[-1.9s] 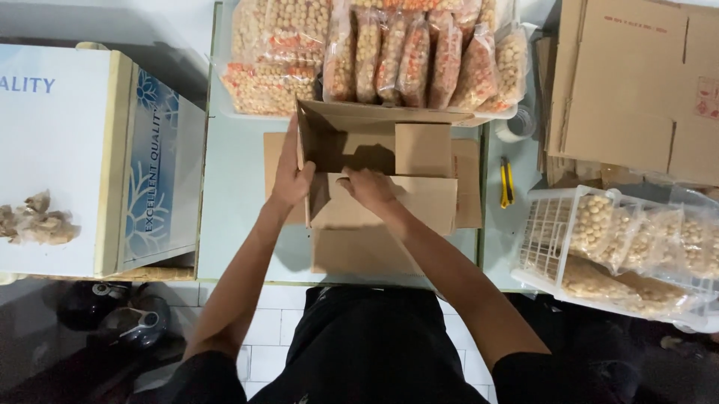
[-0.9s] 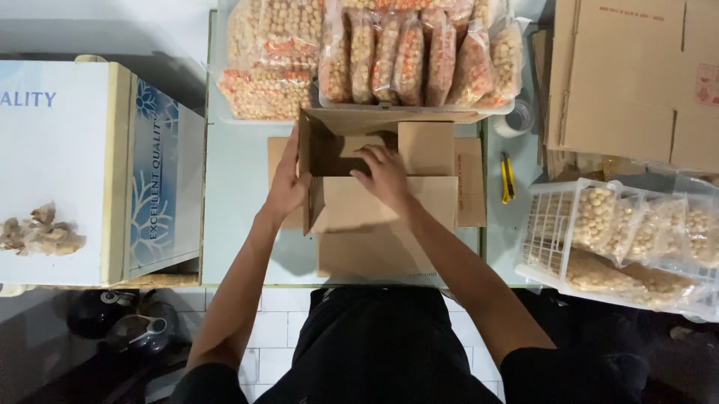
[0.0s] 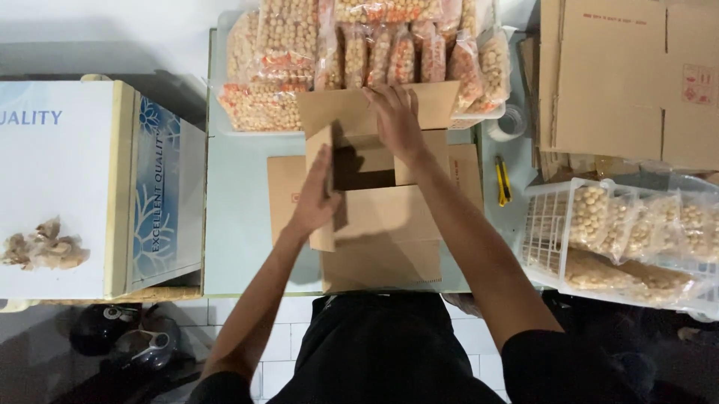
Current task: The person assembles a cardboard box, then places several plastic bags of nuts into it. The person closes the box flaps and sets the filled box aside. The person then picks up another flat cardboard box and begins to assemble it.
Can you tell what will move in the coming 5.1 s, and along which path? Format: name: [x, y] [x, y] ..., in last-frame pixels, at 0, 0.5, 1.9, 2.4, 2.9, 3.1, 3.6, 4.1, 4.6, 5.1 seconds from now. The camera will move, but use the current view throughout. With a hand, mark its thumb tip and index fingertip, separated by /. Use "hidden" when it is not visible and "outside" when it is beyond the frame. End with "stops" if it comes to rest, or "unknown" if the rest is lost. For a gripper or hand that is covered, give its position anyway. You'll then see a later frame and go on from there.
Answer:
brown cardboard box: [380, 180] [383, 193] [391, 190] [393, 191] [401, 192] [400, 193] [398, 196] [397, 195] [392, 197] [398, 201]
left hand: [338, 191]/[330, 145] [382, 157]/[379, 134] [391, 141]/[420, 120] [392, 145]/[418, 121] [413, 143]/[444, 121] [418, 139]/[446, 118] [412, 148]/[429, 143] [417, 167]/[449, 147] [412, 186]/[444, 158] [388, 171]/[385, 151]
right hand: [379, 108]/[364, 86] [381, 165]/[426, 132] [415, 155]/[407, 138] [438, 143]/[433, 135] [448, 142]/[482, 130] [466, 131]/[482, 119] [481, 131]/[473, 117] [474, 122]/[475, 115] [451, 165]/[466, 139] [411, 185]/[431, 152]

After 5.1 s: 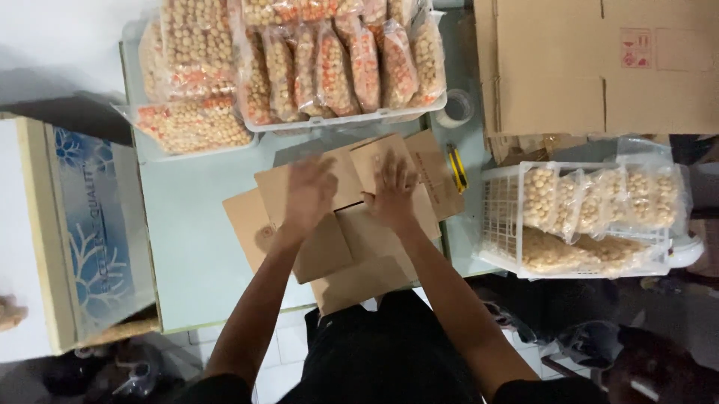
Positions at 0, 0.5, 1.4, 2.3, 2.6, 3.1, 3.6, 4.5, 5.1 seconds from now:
brown cardboard box: [351, 209] [345, 209] [340, 240] [313, 227] [331, 228] [330, 226] [336, 230] [342, 228] [346, 233]
left hand: [335, 180]/[330, 159] [324, 204]/[276, 173] [291, 241]/[251, 218] [197, 271]/[201, 274] [202, 270]/[206, 263] [153, 270]/[151, 271] [369, 217]/[358, 214] [336, 230]/[333, 199] [340, 220]/[326, 194]
right hand: [361, 193]/[376, 155] [399, 178]/[412, 161] [412, 207]/[432, 197] [479, 244]/[450, 201] [409, 243]/[400, 200] [433, 259]/[436, 211] [404, 301]/[405, 296] [367, 232]/[349, 183] [357, 233]/[356, 194]

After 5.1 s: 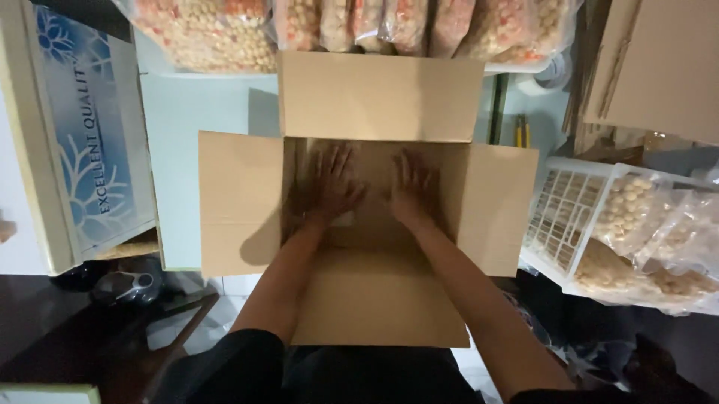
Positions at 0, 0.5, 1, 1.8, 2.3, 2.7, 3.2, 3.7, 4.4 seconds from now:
clear plastic bag of nuts: [624, 210] [624, 210] [624, 210] [624, 210] [624, 210] [624, 210] [630, 197] [655, 209] [391, 197]
left hand: [368, 185]/[357, 150] [357, 190]/[345, 159] [359, 219]/[354, 157] [349, 202]/[347, 169] [296, 212]/[267, 177] [292, 217]/[280, 173] [282, 218]/[250, 195] [306, 240]/[266, 214] [291, 221]/[272, 195]
right hand: [384, 202]/[393, 158] [375, 180]/[395, 153] [352, 176]/[382, 149] [389, 203]/[392, 167] [451, 205]/[476, 178] [487, 219]/[510, 187] [604, 216]/[646, 204] [681, 227]/[682, 227] [436, 196]/[432, 190]

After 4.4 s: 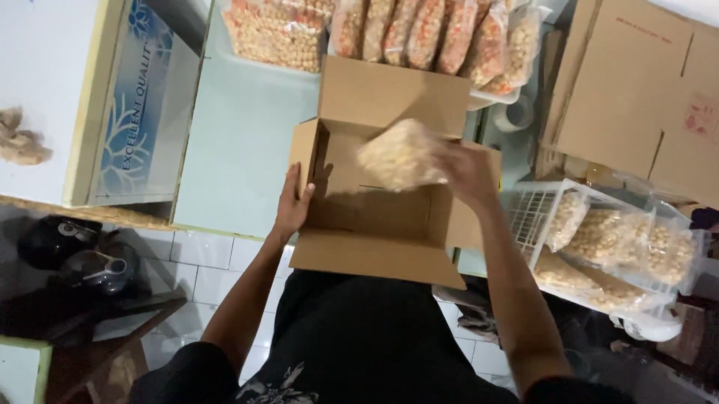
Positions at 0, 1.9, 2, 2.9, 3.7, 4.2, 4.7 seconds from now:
brown cardboard box: [380, 182] [390, 186] [388, 185] [411, 190] [392, 187] [387, 187] [388, 193]
clear plastic bag of nuts: [401, 157] [338, 188] stops
clear plastic bag of nuts: [567, 219] [567, 219] [567, 219] [649, 221] [395, 194] [387, 197] [396, 199]
left hand: [311, 181]/[298, 162] [316, 185]/[301, 161] [315, 187]/[299, 162] [326, 192]/[313, 173] [315, 189]/[299, 168] [316, 190]/[306, 164] [339, 207]/[356, 179]
right hand: [434, 156]/[431, 154] [575, 212]/[581, 216] [578, 233]/[611, 228] [640, 226]/[675, 225] [415, 160]/[415, 153] [383, 180]/[409, 165] [383, 193]/[381, 169]

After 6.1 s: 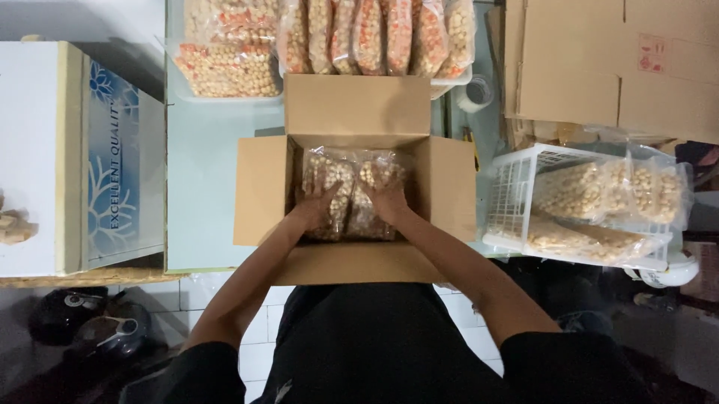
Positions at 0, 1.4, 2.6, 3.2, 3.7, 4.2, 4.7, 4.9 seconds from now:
clear plastic bag of nuts: [327, 195] [351, 233] [344, 233] [340, 228] [332, 200] [324, 205] [321, 210] [323, 203]
clear plastic bag of nuts: [376, 195] [349, 183] [345, 181] [363, 172] [394, 200] [383, 203] [393, 213] [396, 200]
left hand: [332, 218]/[338, 181] [355, 246]/[367, 224] [332, 237]/[348, 182] [333, 247]/[348, 228] [327, 223]/[328, 194] [323, 221]/[332, 185] [315, 227]/[329, 197] [321, 225]/[332, 186]
right hand: [374, 204]/[361, 178] [357, 206]/[361, 163] [363, 212]/[364, 181] [382, 167]/[380, 161] [392, 163]/[387, 161] [377, 199]/[373, 174] [386, 208]/[379, 195] [396, 206]/[386, 182]

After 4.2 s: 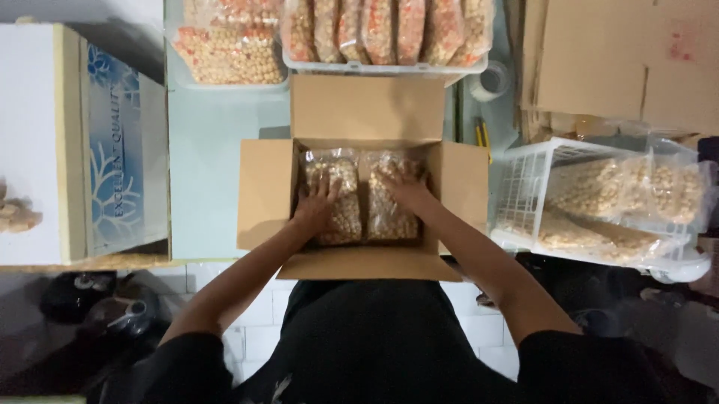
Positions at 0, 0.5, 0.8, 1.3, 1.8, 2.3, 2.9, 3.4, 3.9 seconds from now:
clear plastic bag of nuts: [393, 198] [403, 207] [406, 193] [409, 187] [409, 193] stops
clear plastic bag of nuts: [585, 187] [585, 187] [585, 187] [585, 187] [585, 187] [614, 180] [382, 169] [331, 195] [334, 196]
left hand: [331, 216]/[342, 179] [323, 220]/[338, 190] [329, 218]/[341, 179] [326, 207]/[343, 172] [327, 211]/[338, 175] [288, 212]/[242, 204] [244, 228]/[263, 218] [268, 227]/[273, 219] [229, 249]/[214, 246]
right hand: [387, 194]/[383, 168] [396, 202]/[389, 189] [406, 200]/[397, 175] [408, 192]/[401, 162] [573, 211]/[623, 206] [626, 182]/[641, 200] [419, 123]/[414, 127] [333, 183]/[360, 157] [402, 179]/[409, 153]

